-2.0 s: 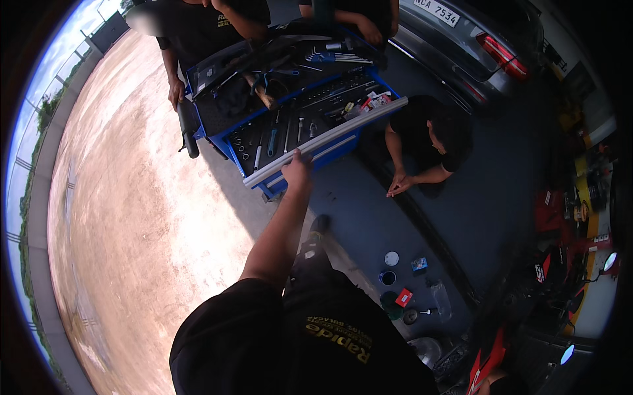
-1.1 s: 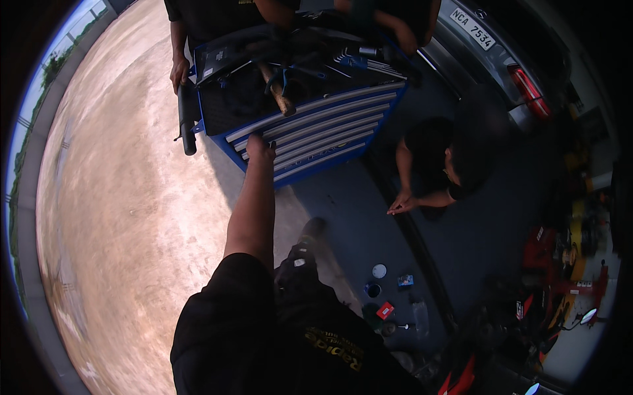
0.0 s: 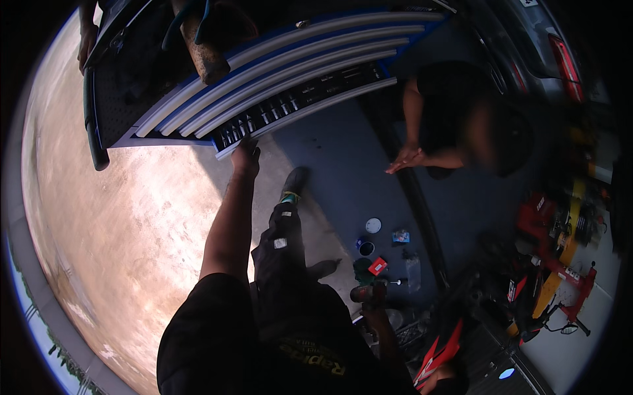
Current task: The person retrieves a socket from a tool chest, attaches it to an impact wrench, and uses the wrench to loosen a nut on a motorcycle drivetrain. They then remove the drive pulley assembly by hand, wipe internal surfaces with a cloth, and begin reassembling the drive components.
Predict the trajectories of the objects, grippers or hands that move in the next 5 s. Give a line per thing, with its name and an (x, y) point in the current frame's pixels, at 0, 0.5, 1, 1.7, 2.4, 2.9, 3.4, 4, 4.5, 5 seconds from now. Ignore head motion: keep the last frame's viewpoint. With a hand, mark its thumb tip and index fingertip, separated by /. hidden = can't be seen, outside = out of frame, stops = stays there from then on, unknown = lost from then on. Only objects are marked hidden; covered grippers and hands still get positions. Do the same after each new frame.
blue drawer of sockets and spanners: (302, 104) (303, 136) (304, 110) (304, 110) (304, 110) (336, 111) (318, 122) (419, 304) hidden hidden
chrome deep socket: hidden (274, 102) (274, 102) (277, 104) (262, 105) (294, 167) (330, 221) (367, 277) (404, 311) (431, 311)
gray pneumatic impact wrench: (368, 293) (375, 311) (361, 302) (352, 305) (344, 312) (352, 284) (310, 326) (272, 361) (346, 361) (361, 337)
left hand: (255, 144)/(255, 137) (270, 193)/(276, 191) (285, 180)/(279, 182) (274, 91)/(289, 89) (270, 90)/(274, 81) (314, 179)/(315, 170) (288, 126)/(292, 102) (383, 323)/(384, 317) (411, 329)/(410, 327) (428, 326)/(426, 324)
right hand: (360, 311)/(367, 302) (366, 329)/(369, 324) (352, 319)/(356, 316) (341, 320)/(346, 317) (335, 323)/(333, 327) (339, 298)/(340, 300) (294, 329)/(295, 324) (264, 361)/(261, 360) (341, 363)/(338, 363) (356, 341)/(356, 339)

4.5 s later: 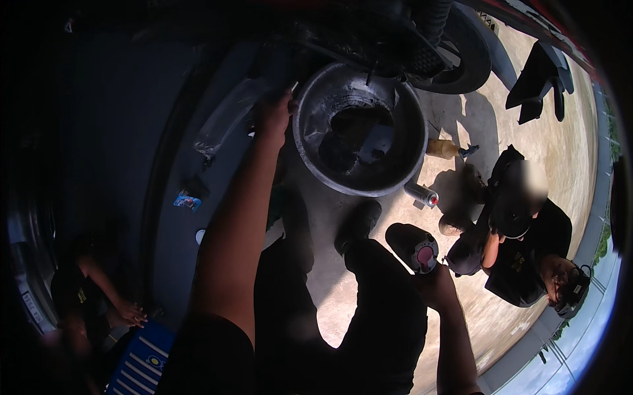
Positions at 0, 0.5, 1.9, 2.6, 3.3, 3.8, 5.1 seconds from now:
chrome deep socket: (292, 91) (269, 31) (265, 23) (270, 24) (268, 24) (267, 32) (269, 30)
gray pneumatic impact wrench: (413, 250) (357, 203) (349, 184) stops
left hand: (289, 90)/(290, 93) (284, 30)/(285, 34) (282, 28)/(275, 33) (284, 27)/(270, 29) (284, 29)/(271, 29) (279, 28)/(286, 33) (282, 27)/(286, 33)
right hand: (410, 280)/(416, 271) (363, 229)/(362, 220) (354, 214)/(354, 207) (352, 209)/(350, 199) stops

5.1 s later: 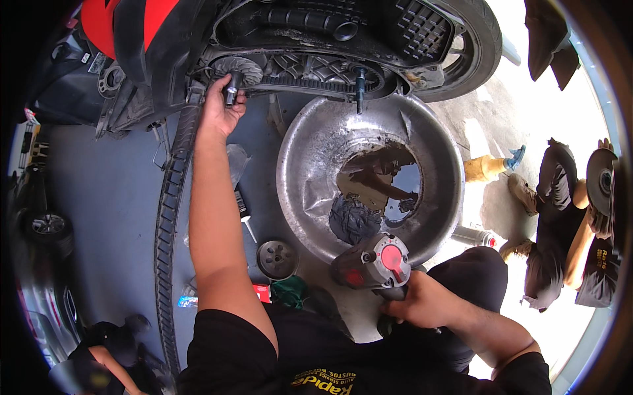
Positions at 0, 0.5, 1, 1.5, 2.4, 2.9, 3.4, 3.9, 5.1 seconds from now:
chrome deep socket: (232, 89) (233, 78) (236, 79) (235, 121) (130, 336) outside (51, 299) (33, 234) (89, 28)
gray pneumatic impact wrench: (374, 265) (377, 261) (379, 262) (378, 266) hidden hidden (35, 174) (69, 170) hidden
left hand: (233, 77)/(243, 84) (241, 77)/(245, 91) (243, 75)/(244, 88) (242, 107)/(243, 122) outside outside (53, 301)/(55, 301) (35, 221)/(34, 222) (99, 18)/(100, 17)

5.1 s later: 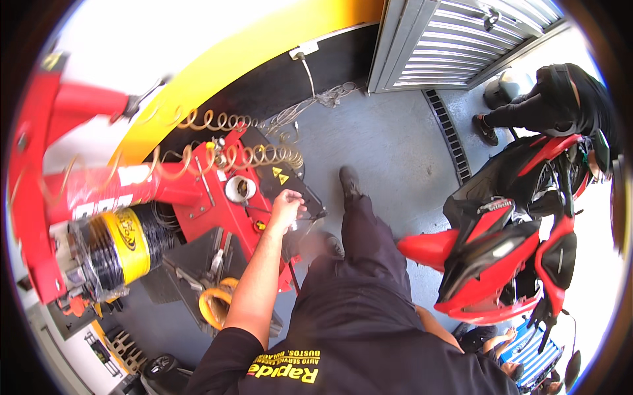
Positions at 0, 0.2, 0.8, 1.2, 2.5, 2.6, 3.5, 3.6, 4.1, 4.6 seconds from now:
chrome deep socket: (293, 223) (293, 186) (293, 129) (337, 129) outside outside outside (247, 348) (61, 304) (217, 269)
coiled yellowish air hose: (257, 155) (257, 155) (269, 138) (300, 131) (175, 230) (162, 233) (191, 193) (209, 185) (231, 177) (250, 152)
left hand: (299, 199)/(299, 196) (303, 162)/(303, 161) (301, 133)/(295, 132) (340, 135)/(339, 132) outside/(495, 392) outside outside/(289, 342) (280, 337)/(270, 269) (52, 320)/(46, 310) (219, 268)/(214, 269)
right hand: (400, 301)/(400, 300) (400, 277)/(400, 278) (389, 221)/(390, 223) (392, 222)/(390, 219) unknown

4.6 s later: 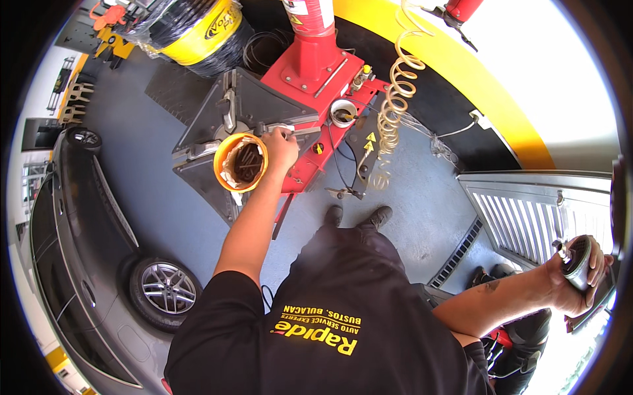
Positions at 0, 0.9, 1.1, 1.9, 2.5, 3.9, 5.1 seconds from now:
gray pneumatic impact wrench: (586, 276) (520, 264) (488, 245) (471, 248) hidden hidden hidden
coiled yellowish air hose: (394, 109) (394, 109) (394, 109) (411, 152) (479, 163) (540, 171) (529, 99)
left hand: (288, 139)/(283, 133) (375, 172)/(372, 162) (380, 188)/(379, 184) (428, 208)/(432, 204) (523, 301)/(539, 285) outside (545, 48)/(533, 44)
right hand: (593, 287)/(605, 266) (506, 263)/(517, 247) (472, 245)/(482, 237) (458, 243)/(463, 238) unknown

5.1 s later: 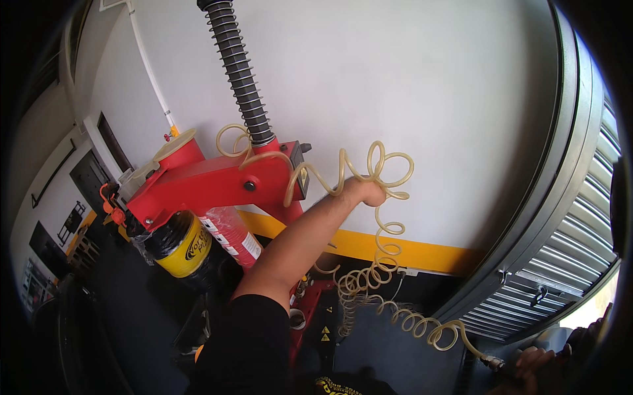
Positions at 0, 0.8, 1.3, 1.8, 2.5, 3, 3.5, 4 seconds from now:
chrome deep socket: hidden hidden hidden hidden (240, 339) (240, 339) (242, 338) outside
gray pneumatic impact wrench: (559, 360) (567, 316) (561, 320) (535, 344) (528, 329) (509, 381) hidden hidden
coiled yellowish air hose: (376, 262) (303, 266) (347, 258) (357, 291) (409, 322) (348, 374) (256, 370) outside
left hand: (377, 197)/(373, 200) (162, 18)/(172, 41) (383, 61)/(354, 54) (369, 189)/(365, 189) (406, 322)/(404, 321) (286, 361)/(283, 352) (248, 350)/(248, 351) outside
right hand: (527, 385)/(532, 375) (536, 337)/(537, 328) (531, 320)/(552, 285) (507, 352)/(528, 317) (500, 342)/(516, 311) (491, 388)/(493, 375) unknown

